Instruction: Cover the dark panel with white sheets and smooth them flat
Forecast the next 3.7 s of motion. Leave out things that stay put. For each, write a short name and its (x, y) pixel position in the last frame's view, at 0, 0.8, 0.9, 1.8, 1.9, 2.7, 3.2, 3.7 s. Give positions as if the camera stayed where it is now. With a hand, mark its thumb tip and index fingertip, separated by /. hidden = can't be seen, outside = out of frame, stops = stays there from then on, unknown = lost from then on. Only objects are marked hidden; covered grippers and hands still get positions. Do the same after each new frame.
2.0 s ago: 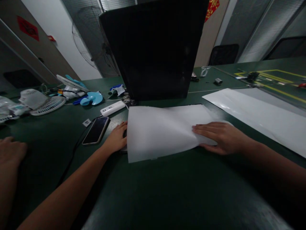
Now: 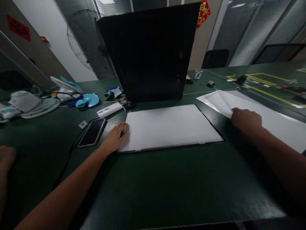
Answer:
translucent white sheet: (249, 109) (174, 123) (174, 124) (168, 127) (168, 127) hidden hidden hidden
glossy opaque white sheet: hidden (255, 118) (255, 118) (251, 113) (252, 114) (182, 125) (175, 128) (167, 128)
right hand: (234, 115)/(234, 115) (191, 140)/(182, 137) (191, 142)/(181, 139) (221, 115)/(228, 115) (222, 116)/(229, 115) (189, 141)/(183, 129) (206, 119)/(217, 116) (205, 118)/(208, 113)

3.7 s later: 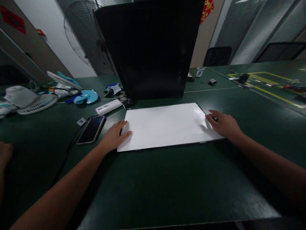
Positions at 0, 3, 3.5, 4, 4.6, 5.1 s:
dark flat panel: hidden (245, 142) (198, 148) (169, 132) (169, 132) hidden
glossy opaque white sheet: (167, 126) (277, 124) (284, 119) (278, 115) (246, 104) (164, 128)
left hand: (131, 132)/(127, 122) (228, 121)/(228, 124) (169, 136)/(169, 134) (181, 183)/(189, 178) (159, 151)/(160, 137) (157, 164)/(163, 161)
right hand: (205, 117)/(208, 112) (253, 136)/(248, 124) (266, 134)/(268, 122) (271, 130)/(282, 128) (263, 124)/(264, 114) (204, 144)/(190, 130)

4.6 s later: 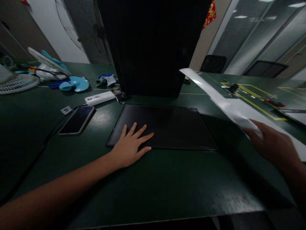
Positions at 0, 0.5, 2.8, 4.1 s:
translucent white sheet: hidden (254, 126) (168, 125) (164, 124)
glossy opaque white sheet: (234, 111) (158, 125) hidden hidden
left hand: (149, 148)/(152, 134) (147, 161)/(153, 158) (126, 122)/(125, 116) (136, 148)/(131, 122)
right hand: (246, 130)/(247, 121) (193, 144)/(182, 130) (185, 142)/(177, 126) (202, 123)/(204, 122)

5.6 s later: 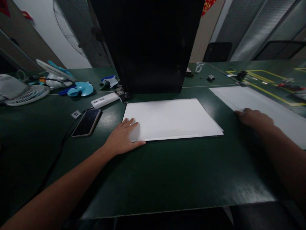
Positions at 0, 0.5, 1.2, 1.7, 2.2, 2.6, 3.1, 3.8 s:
translucent white sheet: hidden hidden (269, 115) (269, 115) (269, 115) (269, 115) (268, 109) (191, 114)
translucent white sheet: hidden (254, 101) (167, 108) (169, 118) stops
left hand: (145, 143)/(138, 123) (145, 142)/(138, 123) (142, 137)/(136, 121) (135, 128)/(130, 118) (130, 131)/(130, 118) (135, 129)/(132, 120) (134, 129)/(131, 120) (132, 126)/(129, 119)

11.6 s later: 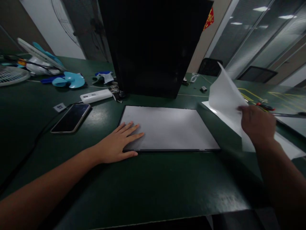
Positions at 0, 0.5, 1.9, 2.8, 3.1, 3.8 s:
translucent white sheet: (232, 105) (164, 129) (160, 126) (160, 126) (160, 126) hidden
translucent white sheet: hidden (250, 128) (250, 128) (225, 105) (185, 123) (161, 125)
right hand: (241, 109)/(243, 112) (184, 147)/(178, 138) (214, 118)/(215, 115) (230, 118)/(230, 117) (189, 136)/(180, 132) (182, 145)/(173, 139)

